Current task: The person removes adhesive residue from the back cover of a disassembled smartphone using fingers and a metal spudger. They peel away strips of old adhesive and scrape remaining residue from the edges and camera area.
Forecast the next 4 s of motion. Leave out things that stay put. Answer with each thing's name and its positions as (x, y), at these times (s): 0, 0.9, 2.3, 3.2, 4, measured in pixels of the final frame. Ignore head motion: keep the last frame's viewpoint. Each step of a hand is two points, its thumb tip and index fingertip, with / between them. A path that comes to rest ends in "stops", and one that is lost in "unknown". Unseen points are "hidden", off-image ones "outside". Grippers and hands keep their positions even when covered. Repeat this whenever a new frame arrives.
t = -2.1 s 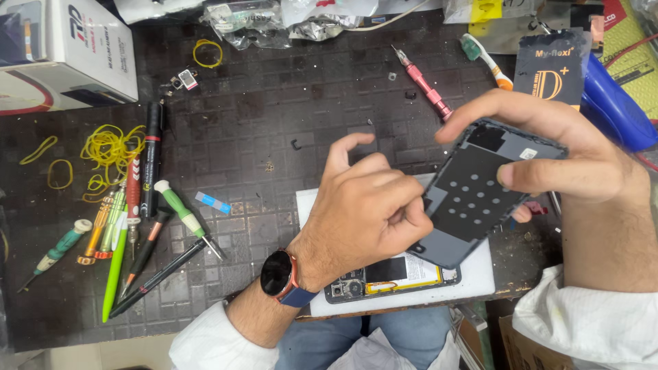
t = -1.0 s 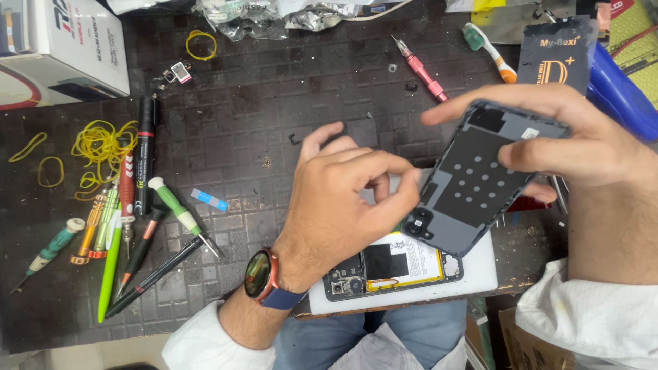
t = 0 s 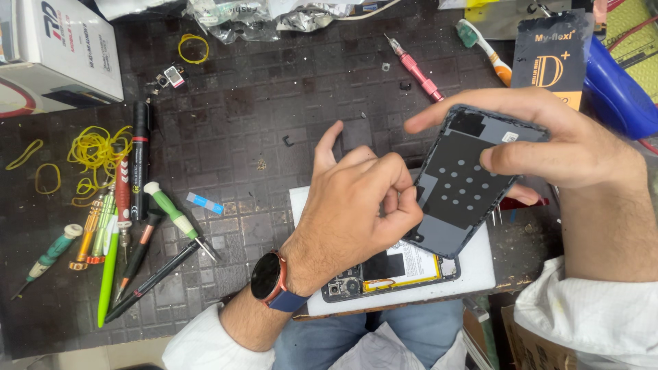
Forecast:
dark gray phone back cover: (471, 182) (460, 195) (484, 166) (487, 174) (471, 180)
left hand: (408, 197)/(398, 201) (395, 182)/(387, 186) (420, 190)/(414, 179) (420, 200)/(415, 191) (413, 206)/(399, 206)
right hand: (503, 167)/(421, 129) (478, 168)/(432, 154) (515, 148)/(458, 127) (526, 159)/(462, 146) (503, 163)/(446, 147)

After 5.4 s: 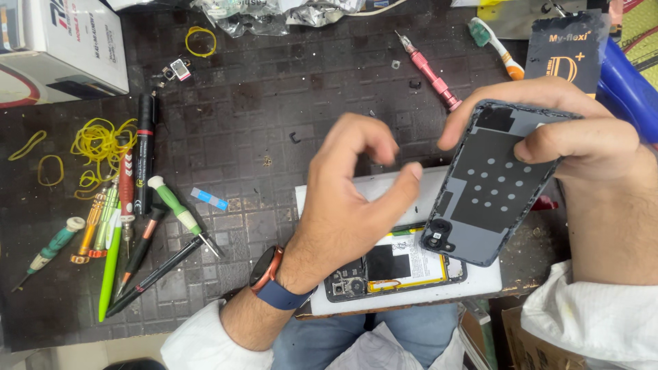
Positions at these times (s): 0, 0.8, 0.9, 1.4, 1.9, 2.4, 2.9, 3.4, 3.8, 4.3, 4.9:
dark gray phone back cover: (491, 183) (476, 216) (473, 218) (464, 220) (473, 213) (474, 219) (466, 227) (468, 222) (463, 221) (451, 230) (461, 218)
left hand: (413, 169)/(389, 158) (440, 186)/(426, 144) (434, 180)/(425, 146) (420, 163)/(413, 153) (420, 170)/(411, 174) (417, 181)/(398, 200) (416, 187)/(391, 202) (408, 183)/(390, 199) (411, 182)/(385, 199) (405, 187)/(391, 193) (413, 184)/(386, 204)
right hand: (547, 161)/(459, 141) (482, 180)/(433, 125) (478, 183)/(428, 123) (475, 173)/(440, 129) (483, 145)/(465, 114) (476, 159)/(460, 143) (467, 168)/(452, 154) (469, 163)/(457, 149) (466, 169)/(450, 155) (452, 176)/(438, 167) (467, 166)/(451, 153)

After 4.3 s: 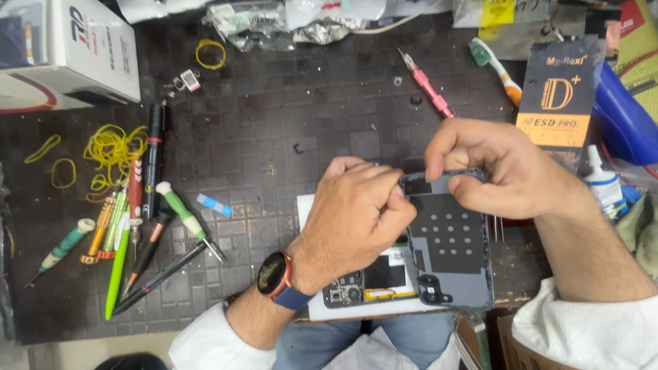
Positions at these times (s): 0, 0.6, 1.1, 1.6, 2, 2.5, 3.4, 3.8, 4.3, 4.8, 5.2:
dark gray phone back cover: (449, 239) (459, 228) (456, 234) (459, 226) (450, 228) (443, 230) (428, 237) (424, 241) (431, 244) (433, 241) (454, 231)
left hand: (405, 196)/(391, 202) (413, 194)/(386, 212) (409, 194)/(398, 200) (418, 178)/(402, 178) (411, 170)/(408, 163) (405, 170)/(404, 165) (399, 181)/(389, 180) (399, 180)/(385, 179) (400, 183)/(391, 176) (396, 184)/(389, 171) (392, 184)/(386, 174)
right hand: (451, 186)/(438, 177) (466, 177)/(451, 164) (471, 181)/(457, 173) (476, 168)/(462, 161) (471, 181)/(459, 162) (466, 187)/(450, 157) (452, 220)/(421, 174) (449, 222)/(434, 185) (458, 228)/(441, 194) (469, 228)/(450, 194) (483, 190)/(459, 176)

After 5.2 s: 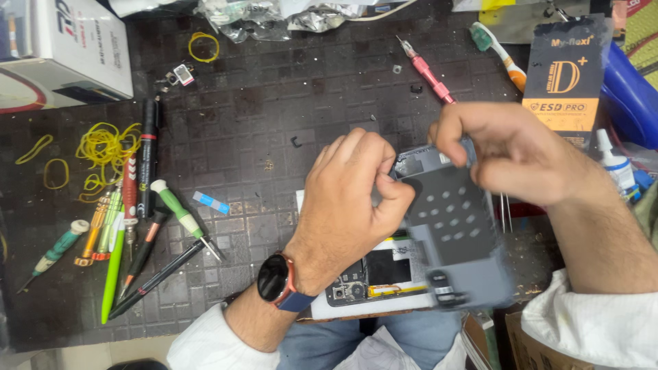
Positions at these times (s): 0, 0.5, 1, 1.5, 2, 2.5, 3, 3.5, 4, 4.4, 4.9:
dark gray phone back cover: (453, 224) (492, 241) (489, 224) (495, 205) (481, 195) (456, 202) (441, 198) (449, 185) (442, 198) (427, 207) (433, 208)
left hand: (388, 177)/(381, 167) (402, 204)/(403, 197) (363, 151)/(362, 167) (412, 156)/(405, 151) (428, 180)/(422, 186) (407, 171)/(389, 187) (394, 165)/(388, 175) (408, 157)/(394, 149) (397, 160)/(395, 156) (392, 158)/(388, 160) (395, 167)/(375, 169)
right hand: (482, 181)/(458, 168) (443, 183)/(417, 175) (462, 173)/(440, 169) (494, 144)/(484, 139) (484, 133)/(477, 123) (466, 139)/(466, 126) (462, 139)/(469, 129) (472, 123)/(484, 114) (465, 150)/(471, 128) (449, 169)/(449, 144) (450, 152)/(455, 135)

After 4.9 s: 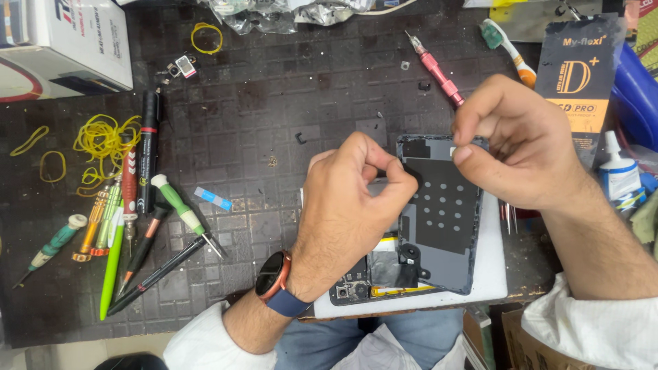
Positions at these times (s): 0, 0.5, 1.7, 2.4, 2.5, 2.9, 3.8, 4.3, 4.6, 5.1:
dark gray phone back cover: (440, 211) (429, 213) (438, 209) (454, 178) (458, 178) (449, 181) (452, 206) (457, 239) (454, 246) (482, 261)
left hand: (403, 169)/(382, 170) (404, 170)/(382, 170) (370, 161)/(364, 170) (407, 208)/(394, 212) (399, 180)/(385, 192) (407, 148)/(398, 134) (413, 180)/(405, 180) (423, 199)/(410, 206) (418, 202)/(401, 204) (385, 162)/(385, 171)
right hand: (458, 154)/(465, 137) (449, 159)/(438, 141) (455, 150)/(421, 141) (476, 117)/(450, 98) (483, 120)/(457, 102) (470, 123)/(444, 104) (469, 155)/(441, 137) (451, 197)/(432, 185) (446, 198)/(428, 193) (457, 226)/(448, 218)

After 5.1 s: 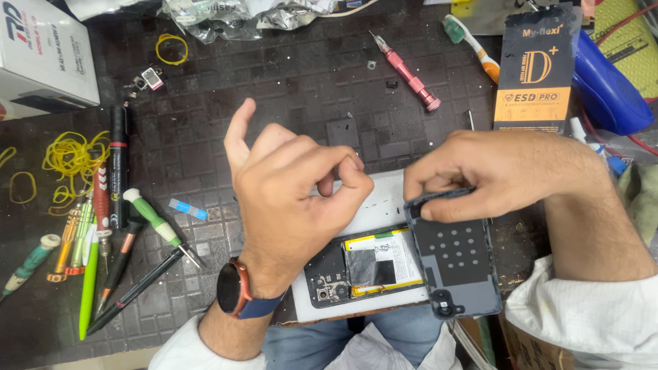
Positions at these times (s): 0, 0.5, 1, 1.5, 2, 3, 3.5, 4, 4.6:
dark gray phone back cover: (455, 253) (449, 240) (436, 231) (427, 244) (431, 239) (435, 221) (435, 228) (422, 225) (469, 210)
left hand: (351, 162)/(351, 171) (347, 145)/(335, 142) (401, 195)/(392, 188) (388, 199)/(376, 201) (378, 182)/(360, 184) (403, 198)/(386, 210) (402, 213)/(376, 221) (397, 197)/(383, 203) (403, 195)/(411, 204)
right hand: (430, 220)/(421, 213) (433, 203)/(418, 196) (424, 186)/(415, 184) (410, 198)/(404, 189) (422, 208)/(414, 196) (430, 189)/(415, 171) (430, 194)/(417, 182) (422, 192)/(406, 175) (476, 165)/(458, 155)

